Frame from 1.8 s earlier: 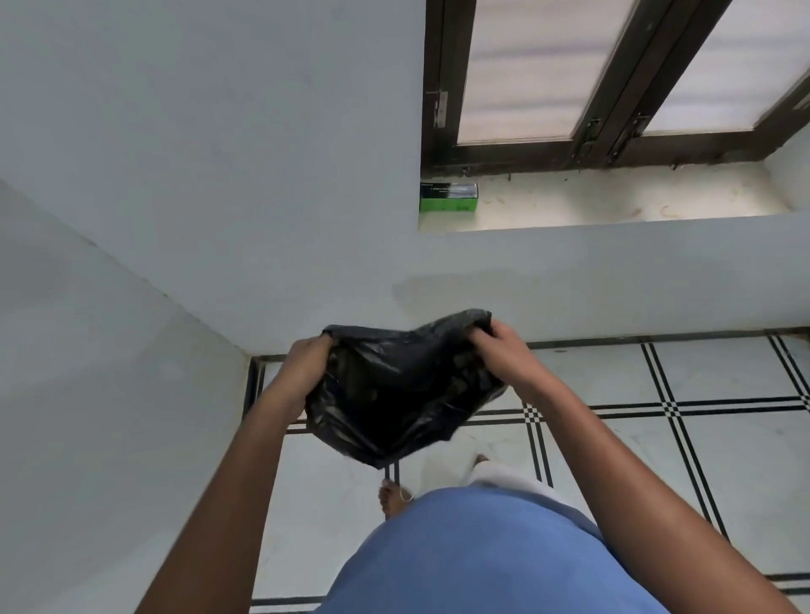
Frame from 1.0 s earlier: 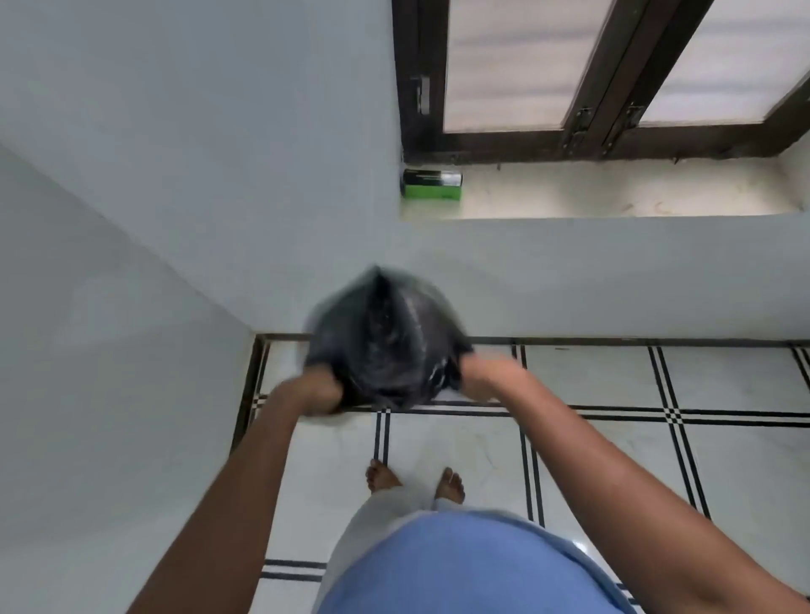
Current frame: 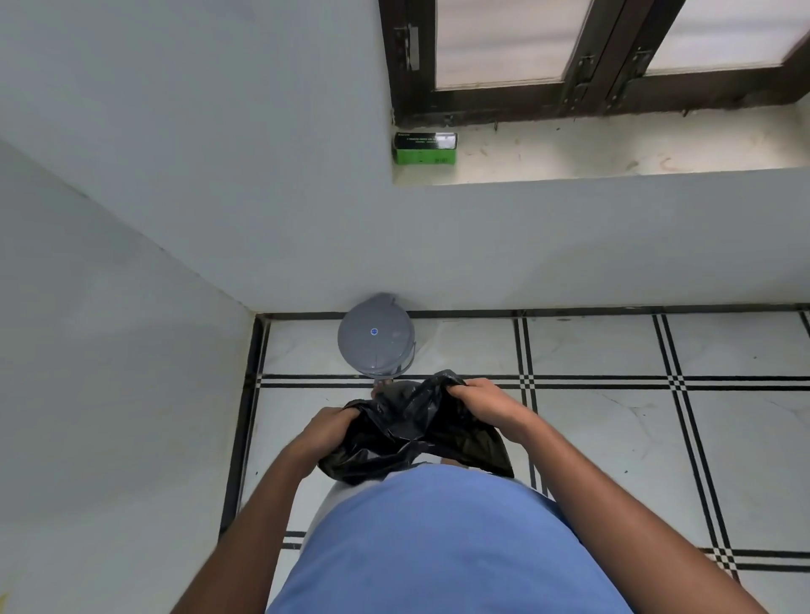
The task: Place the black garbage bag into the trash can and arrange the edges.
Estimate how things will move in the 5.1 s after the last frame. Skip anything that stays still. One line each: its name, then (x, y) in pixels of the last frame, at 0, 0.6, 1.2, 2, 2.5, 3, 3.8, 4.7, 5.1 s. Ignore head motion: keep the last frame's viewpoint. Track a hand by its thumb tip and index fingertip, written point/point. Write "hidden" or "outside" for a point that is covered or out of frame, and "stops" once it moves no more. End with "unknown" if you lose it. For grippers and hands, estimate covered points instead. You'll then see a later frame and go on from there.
black garbage bag: (413, 430) (379, 383) (363, 332) (344, 342) (369, 336) (367, 336) (370, 330) stops
left hand: (354, 415)/(363, 432) (336, 363)/(344, 384) (321, 328)/(339, 336) (318, 334)/(331, 336) (338, 315)/(348, 328) (345, 319)/(348, 334) (335, 317)/(340, 323) (340, 329)/(339, 340) (331, 329)/(340, 346)
right hand: (452, 390)/(447, 408) (408, 333)/(399, 354) (378, 320)/(380, 334) (353, 328)/(351, 345) (388, 313)/(389, 331) (384, 312)/(383, 326) (399, 308)/(403, 321) (408, 320)/(413, 333) (406, 331)/(411, 347)

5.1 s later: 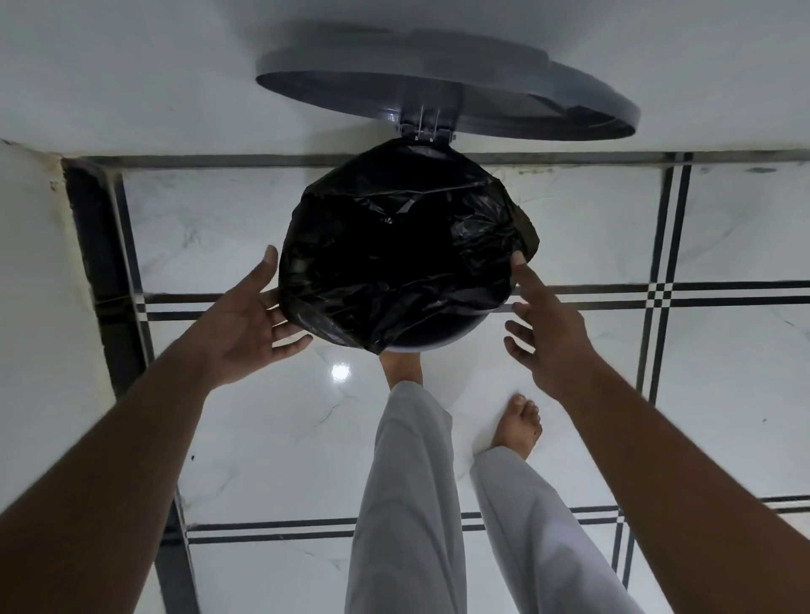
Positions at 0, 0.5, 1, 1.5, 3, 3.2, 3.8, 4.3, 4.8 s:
left hand: (279, 253)/(315, 290) (323, 330)/(322, 324) (323, 323)/(309, 332) (292, 282)/(299, 277) (353, 151)/(354, 185) (348, 151)/(349, 168) (366, 141)/(345, 187) (343, 165)/(323, 188) (377, 277)/(378, 260)
right hand: (513, 258)/(508, 289) (476, 317)/(493, 329) (488, 314)/(500, 313) (517, 292)/(518, 277) (483, 165)/(477, 194) (503, 178)/(491, 202) (466, 157)/(482, 198) (465, 149)/(490, 185) (427, 291)/(427, 261)

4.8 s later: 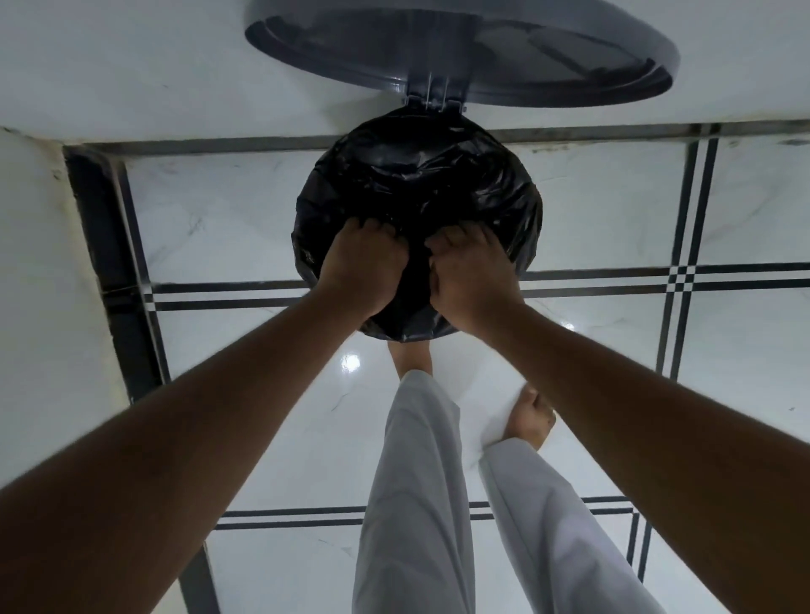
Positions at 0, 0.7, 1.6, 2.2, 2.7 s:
black garbage bag: (418, 215) (435, 240) (435, 240) hidden hidden
round gray trash can lid: (461, 48) (461, 48) (444, 148) (434, 227) (441, 226)
left hand: (385, 261)/(387, 243) (380, 217)/(394, 217) (319, 156)/(317, 157) (384, 306)/(359, 299) (390, 289)/(353, 285)
right hand: (438, 274)/(437, 243) (498, 231)/(496, 220) (612, 179)/(635, 134) (489, 284)/(524, 244) (474, 287)/(519, 254)

